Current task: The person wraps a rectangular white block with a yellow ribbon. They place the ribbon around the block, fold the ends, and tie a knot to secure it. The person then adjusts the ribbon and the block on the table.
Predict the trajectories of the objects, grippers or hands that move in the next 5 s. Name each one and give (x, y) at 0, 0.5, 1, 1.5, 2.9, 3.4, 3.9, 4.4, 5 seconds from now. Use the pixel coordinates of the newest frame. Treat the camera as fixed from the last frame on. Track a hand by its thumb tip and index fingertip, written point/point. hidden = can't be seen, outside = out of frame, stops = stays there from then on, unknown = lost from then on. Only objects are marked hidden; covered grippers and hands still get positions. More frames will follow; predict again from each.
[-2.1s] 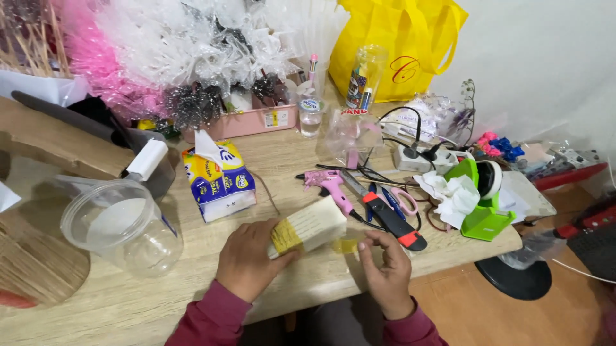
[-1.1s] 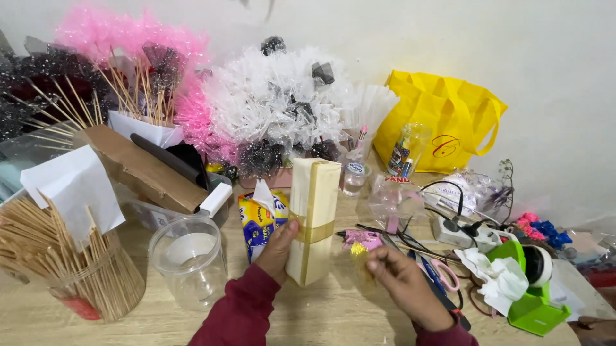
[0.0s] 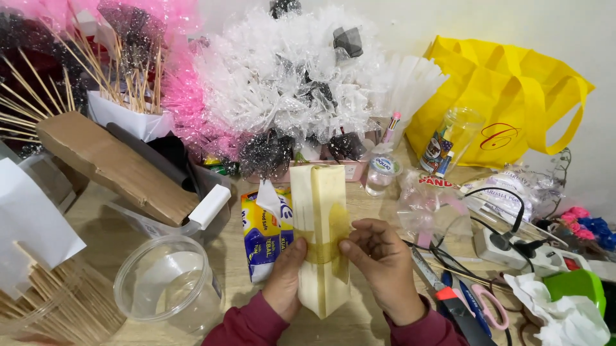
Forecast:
cream-white rectangular block: (321, 238) (327, 248) (336, 247) (353, 231) (342, 229) (328, 239) (321, 234) (277, 216) (304, 232)
sheer yellow-gold ribbon: (325, 249) (330, 259) (335, 259) (339, 249) (330, 258) (324, 257) (319, 251) (311, 232) (295, 254)
left hand: (303, 239)/(321, 220) (302, 242)/(330, 228) (304, 242)/(334, 232) (319, 261)/(316, 229) (334, 269)/(314, 223) (316, 260)/(309, 225) (310, 253)/(305, 218) (275, 249)/(269, 217) (296, 265)/(291, 227)
right hand: (345, 246)/(354, 225) (340, 251)/(351, 207) (346, 251)/(360, 206) (359, 242)/(375, 203) (340, 258)/(367, 209) (366, 253)/(358, 206) (345, 279)/(347, 255) (358, 234)/(361, 237) (335, 250)/(339, 258)

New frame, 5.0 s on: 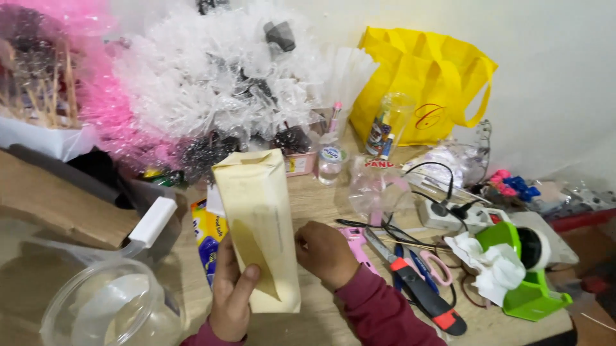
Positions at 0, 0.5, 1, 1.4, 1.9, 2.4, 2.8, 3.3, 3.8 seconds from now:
cream-white rectangular block: (259, 231) (316, 262) (313, 276) (312, 275) (312, 274) (306, 279) (310, 283) stops
sheer yellow-gold ribbon: (252, 255) (313, 264) (302, 279) (301, 281) (298, 283) (296, 282) (300, 283) stops
thin pinkish-brown ribbon strip: hidden (424, 223) (419, 250) (423, 272) (421, 269) (433, 262) (405, 243) (387, 206) (387, 200)
left hand: (254, 266)/(245, 229) (307, 274)/(296, 243) (300, 282)/(295, 255) (300, 287)/(301, 250) (294, 287)/(299, 251) (297, 287)/(298, 253) (301, 291)/(302, 256) (302, 294)/(305, 260) (302, 294)/(305, 262)
right hand: (295, 243)/(301, 250) (435, 254)/(438, 260) (441, 291)/(442, 293) (440, 302)/(443, 302) (441, 307)/(441, 312) (445, 300)/(447, 306) (407, 265)/(412, 274) (388, 218)/(390, 227) (395, 205)/(389, 209)

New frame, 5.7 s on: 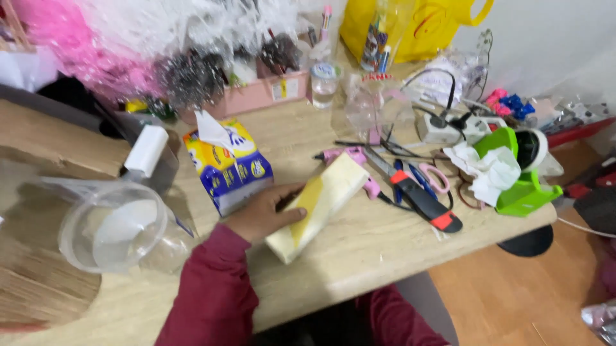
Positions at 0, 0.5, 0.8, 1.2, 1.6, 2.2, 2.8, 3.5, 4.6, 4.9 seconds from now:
cream-white rectangular block: (317, 207) (305, 199) (307, 209) stops
sheer yellow-gold ribbon: (305, 207) (303, 198) (297, 171) (310, 154) (313, 138) (323, 122) (311, 138) (307, 155) (306, 164) (307, 160)
left hand: (305, 213)/(305, 186) (304, 200)/(305, 180) (283, 184)/(293, 161) (284, 184)/(291, 159) (285, 182)/(288, 152) (279, 161)/(277, 134) (296, 163)/(292, 159) (300, 167)/(299, 171) (296, 168)/(294, 173) (289, 164)/(291, 166)

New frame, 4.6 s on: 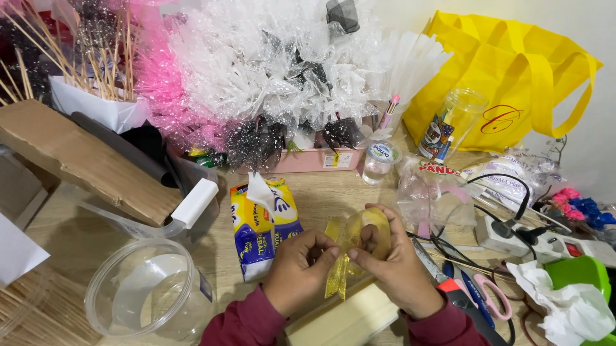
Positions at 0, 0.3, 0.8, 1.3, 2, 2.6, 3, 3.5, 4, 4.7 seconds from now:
sheer yellow-gold ribbon: (348, 250) (351, 246) (354, 266) (354, 272) (352, 267) (352, 270) (346, 268) (342, 276) (344, 281) (338, 283)
left hand: (337, 251)/(334, 256) (330, 245)/(331, 247) (325, 247)/(336, 242) (343, 251)/(340, 254) (342, 251)/(337, 256) (341, 254)/(334, 259) (341, 259)/(337, 256) (349, 256)/(348, 255) (342, 251)/(346, 253) (345, 252)/(344, 251)
right hand: (351, 254)/(368, 208) (361, 249)/(377, 205) (382, 241)/(354, 222) (353, 254)/(363, 222) (354, 251)/(365, 230) (354, 255)/(358, 224) (353, 256)/(358, 226) (358, 252)/(361, 234) (357, 253)/(350, 249) (352, 259)/(353, 237)

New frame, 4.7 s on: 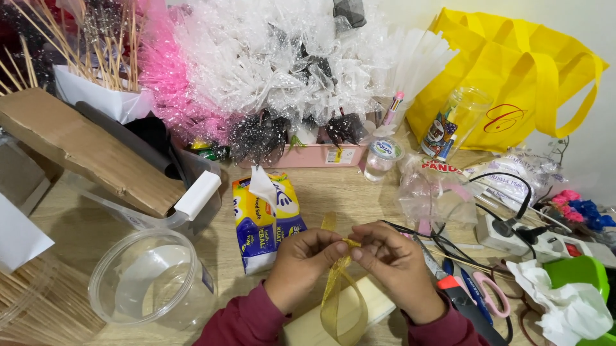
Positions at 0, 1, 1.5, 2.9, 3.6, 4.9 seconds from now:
sheer yellow-gold ribbon: (339, 277) (343, 279) (346, 278) (352, 283) (345, 281) (338, 283)

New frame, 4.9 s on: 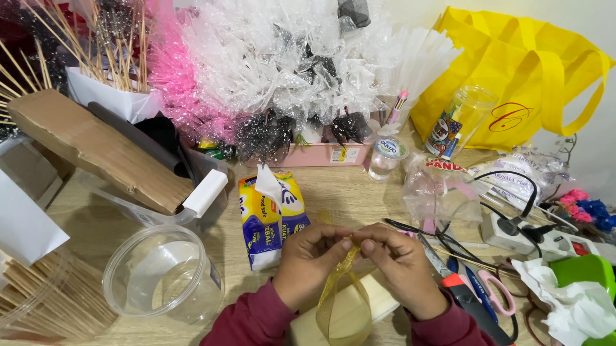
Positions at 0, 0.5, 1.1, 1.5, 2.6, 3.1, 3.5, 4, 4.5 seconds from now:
sheer yellow-gold ribbon: (342, 279) (343, 277) (346, 274) (347, 275) (344, 277) (352, 282) (351, 280) (359, 279) (354, 276)
left hand: (351, 244)/(352, 233) (354, 248)/(349, 236) (354, 250)/(351, 243) (352, 247)/(349, 244) (352, 245)/(351, 246) (354, 248)/(353, 248) (348, 242)/(349, 246) (352, 247)/(351, 238) (351, 245)/(348, 240)
right hand: (365, 244)/(355, 238) (357, 252)/(355, 237) (362, 242)/(360, 236) (360, 245)/(354, 242) (358, 245)/(356, 233) (363, 249)/(360, 238) (359, 260)/(359, 236) (360, 245)/(358, 237) (364, 248)/(357, 232)

